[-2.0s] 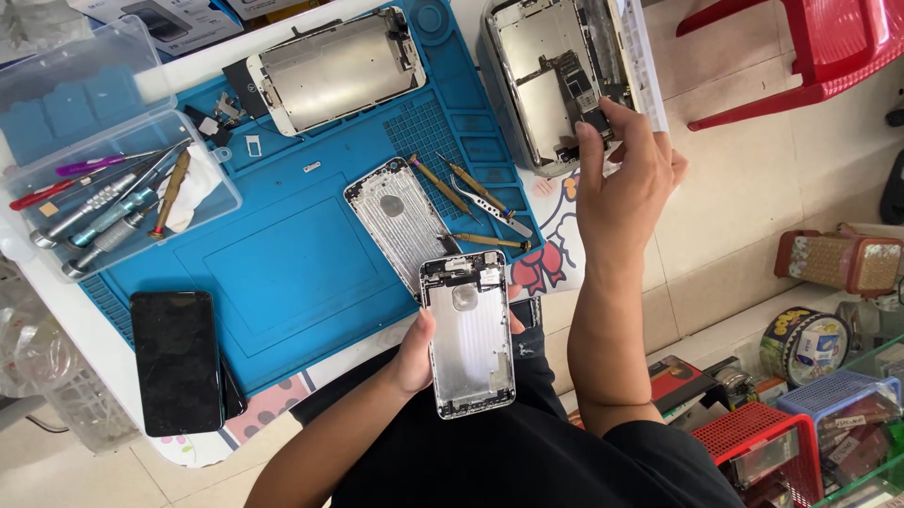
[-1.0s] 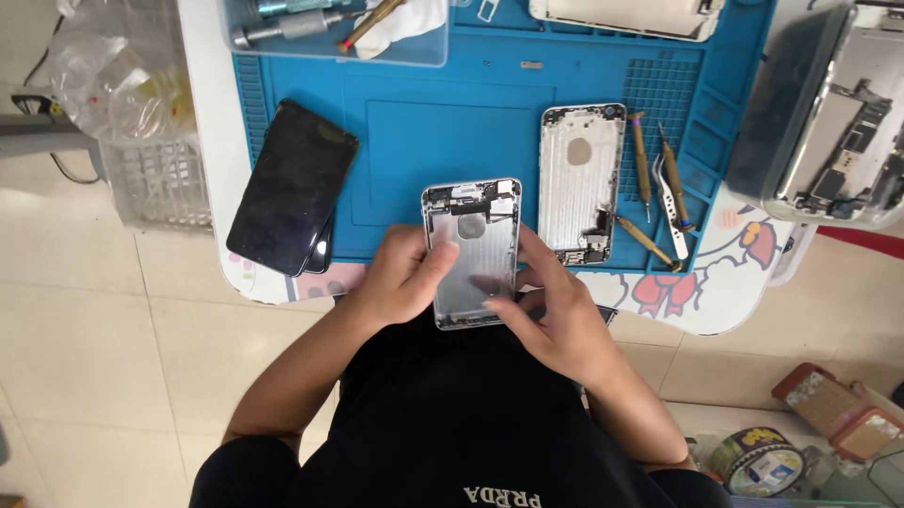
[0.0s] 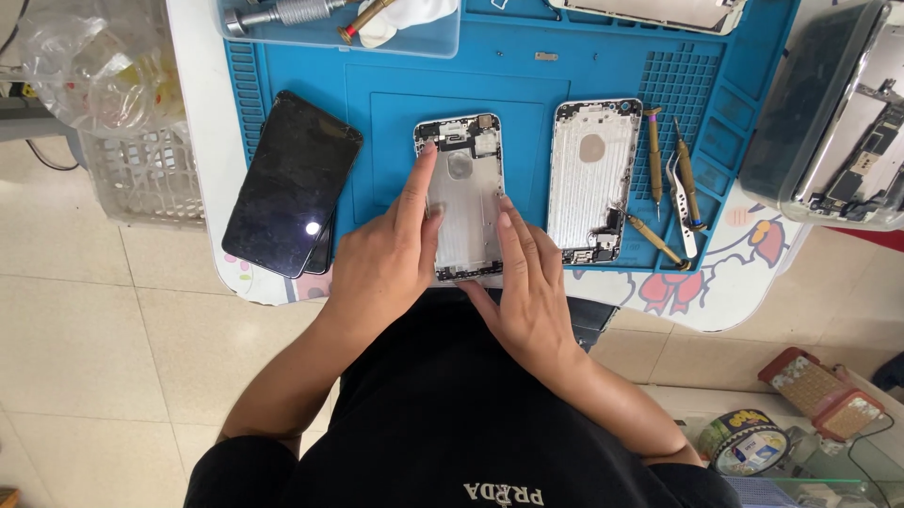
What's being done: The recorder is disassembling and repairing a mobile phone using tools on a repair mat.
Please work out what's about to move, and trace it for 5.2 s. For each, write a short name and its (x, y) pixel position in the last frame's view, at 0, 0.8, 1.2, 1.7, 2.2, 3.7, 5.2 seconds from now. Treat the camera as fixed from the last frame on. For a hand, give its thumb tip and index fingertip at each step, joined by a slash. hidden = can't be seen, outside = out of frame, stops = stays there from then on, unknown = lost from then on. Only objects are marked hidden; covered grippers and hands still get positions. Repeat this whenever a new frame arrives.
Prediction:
brass precision screwdriver: (654, 240) (654, 240) (654, 240) (657, 239) (660, 238) (585, 203) (494, 143)
left hand: (438, 219)/(421, 146) (453, 198)/(449, 148) (454, 195)/(450, 142) (445, 188)/(450, 145) (440, 187)/(443, 148) (442, 196)/(433, 151) (451, 220)/(454, 181)
right hand: (465, 282)/(508, 215) (474, 270)/(477, 231) (475, 267)/(473, 232) (626, 235)/(633, 221) (649, 237)/(662, 228) (605, 217)/(602, 190) (477, 143)/(481, 141)

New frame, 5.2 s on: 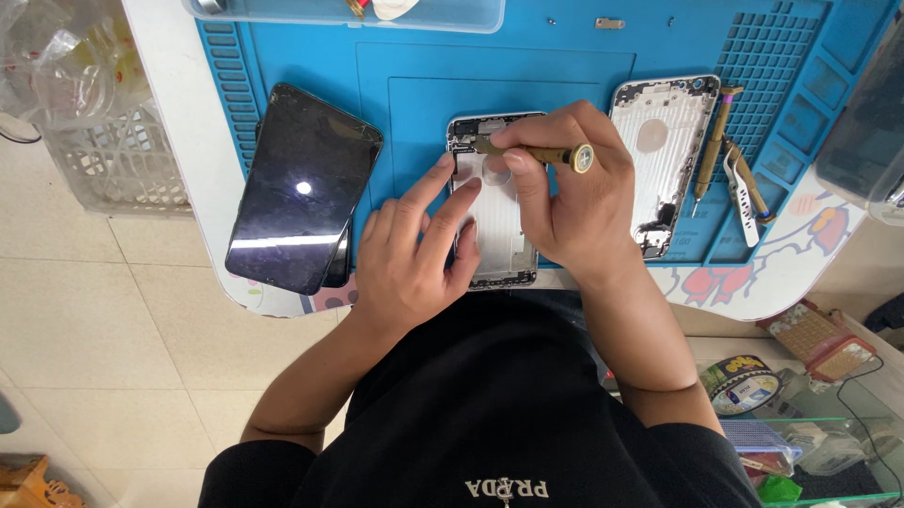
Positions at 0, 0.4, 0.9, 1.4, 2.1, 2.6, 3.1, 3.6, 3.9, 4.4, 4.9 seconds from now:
brass precision screwdriver: (534, 154) (532, 158) (489, 215) hidden hidden hidden hidden (548, 179) (563, 193) (579, 207) (584, 193)
left hand: (468, 226)/(474, 184) (469, 225)/(473, 184) (463, 227)/(466, 185) (467, 230)/(467, 189) (466, 230)/(466, 190) (469, 229)/(469, 187) (469, 228)/(471, 185) (469, 232)/(461, 191) (470, 223)/(443, 191) (484, 214)/(472, 204) (421, 129)/(419, 126)
right hand: (507, 145)/(512, 142) (507, 148)/(509, 143) (475, 184)/(480, 176) (442, 173)/(463, 149) (438, 173)/(452, 117) (463, 151)/(494, 110) (463, 168)/(489, 141) (533, 160)/(525, 119) (547, 177)/(544, 122) (556, 195)/(552, 144) (559, 170)/(568, 131)

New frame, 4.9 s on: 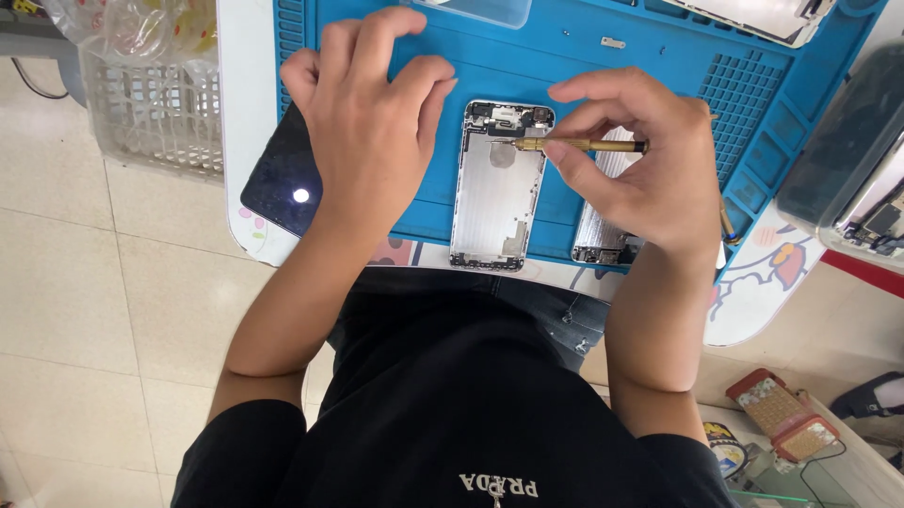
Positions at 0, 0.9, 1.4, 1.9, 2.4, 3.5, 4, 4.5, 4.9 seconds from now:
brass precision screwdriver: (576, 144) (583, 114) (543, 123) (533, 119) hidden hidden hidden (578, 127) (561, 163)
left hand: (438, 90)/(437, 84) (441, 150)/(430, 118) (488, 201)/(495, 173) (488, 197)/(498, 171) (489, 202)/(498, 176) (484, 204)/(496, 178) (485, 202)/(497, 179) (483, 196)/(483, 181) (481, 192)/(464, 164)
right hand: (555, 141)/(566, 100) (565, 119)/(574, 98) (533, 119)/(536, 113) (522, 116)/(524, 104) (466, 86)/(500, 80) (490, 125)/(473, 68) (472, 120)/(506, 76) (562, 118)/(567, 118) (541, 157)/(547, 154)

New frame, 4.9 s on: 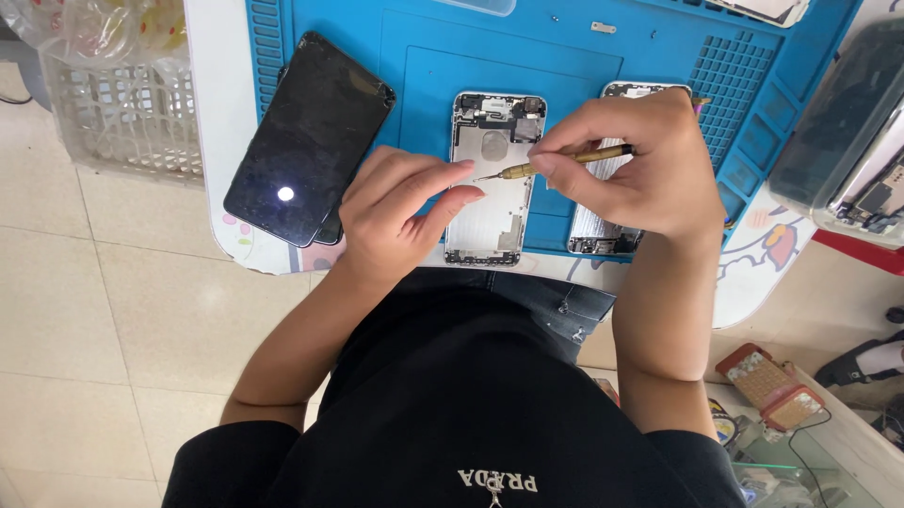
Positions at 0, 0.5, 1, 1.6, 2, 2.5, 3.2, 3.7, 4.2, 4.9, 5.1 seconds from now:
brass precision screwdriver: (562, 161) (568, 164) (583, 152) (588, 151) (584, 149) (581, 145) (577, 143) (576, 119) (543, 113) (524, 106) (522, 103)
left hand: (482, 192)/(463, 165) (480, 187)/(470, 177) (432, 80)/(425, 66) (429, 102)/(420, 80) (425, 128)/(434, 104) (416, 124)/(431, 97) (417, 124)/(429, 92) (448, 150)/(457, 115) (475, 190)/(486, 171) stops
right hand: (542, 155)/(548, 152) (544, 160)/(551, 154) (562, 145)/(572, 148) (569, 146)/(580, 144) (566, 144)/(575, 140) (562, 139)/(571, 142) (554, 140)/(564, 137) (557, 126)/(563, 109) (528, 104)/(527, 102) (498, 101)/(507, 101) (506, 103)/(513, 107)

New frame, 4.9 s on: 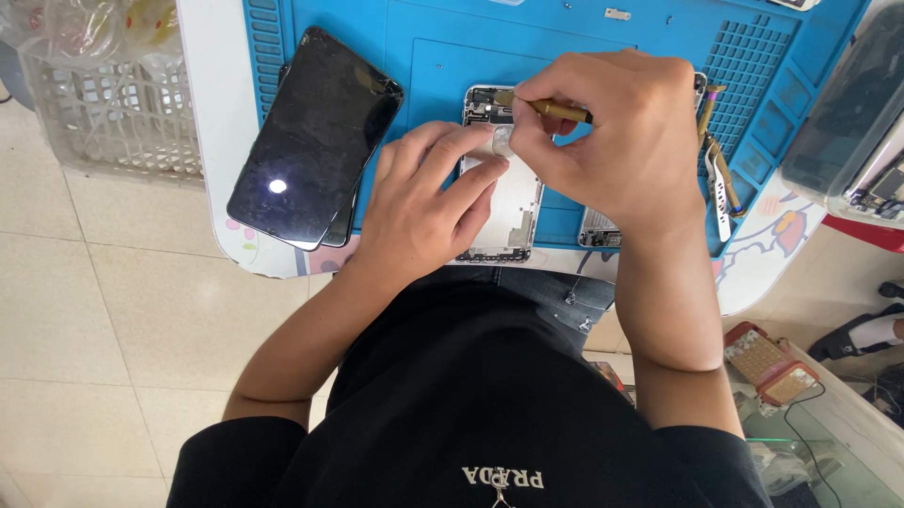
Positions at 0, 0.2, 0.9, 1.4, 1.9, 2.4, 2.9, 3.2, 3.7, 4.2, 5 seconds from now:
brass precision screwdriver: (548, 107) (547, 105) hidden hidden hidden (526, 72) (570, 88) (568, 97) (581, 105) (598, 134) (586, 131)
left hand: (488, 186)/(500, 164) (488, 187)/(501, 166) (490, 194)/(505, 169) (490, 194)/(505, 169) (491, 192)/(506, 168) (490, 190)/(507, 169) (494, 187)/(503, 172) (493, 187)/(505, 169) (493, 183)/(501, 171) (498, 155)/(490, 135) (495, 149)/(485, 137)
right hand: (520, 102)/(531, 103) (530, 104)/(537, 109) (474, 90)/(512, 85) (488, 95)/(511, 76) (478, 92)/(490, 55) (495, 66)/(533, 62) (560, 78)/(556, 76) (553, 76)/(553, 84) (571, 78)/(570, 80) (581, 100)/(583, 100) (568, 105)/(571, 111)

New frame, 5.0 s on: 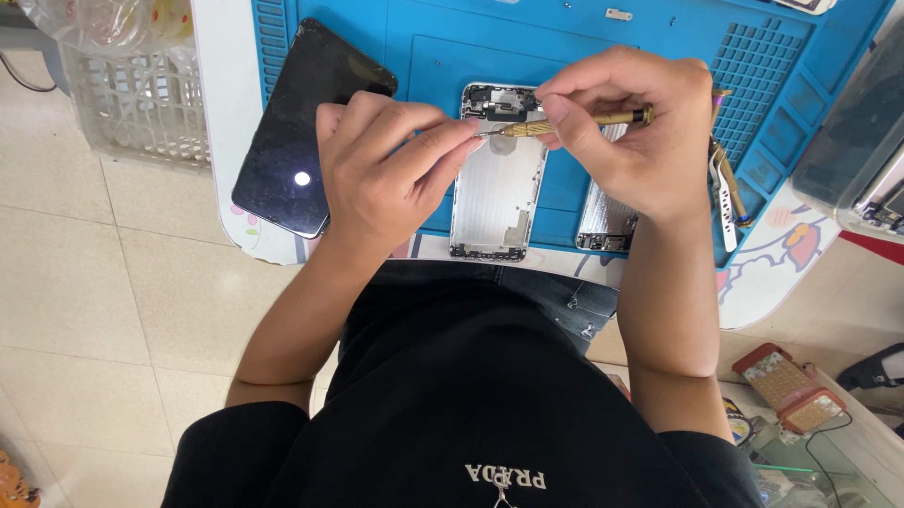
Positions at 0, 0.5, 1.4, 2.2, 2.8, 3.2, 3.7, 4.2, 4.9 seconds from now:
left hand: (483, 138)/(471, 126) (426, 91)/(418, 81) (392, 109)/(412, 84) (403, 119)/(425, 90) (391, 127)/(415, 97) (390, 130)/(416, 98) (392, 129)/(416, 95) (401, 127)/(435, 74) (413, 123)/(430, 93)
right hand: (555, 97)/(558, 102) (563, 86)/(563, 90) (576, 85)/(572, 85) (574, 89)/(570, 89) (564, 88)/(565, 87) (562, 90)/(563, 89) (565, 97)/(564, 97) (564, 99)/(564, 96) (563, 94)/(559, 85)

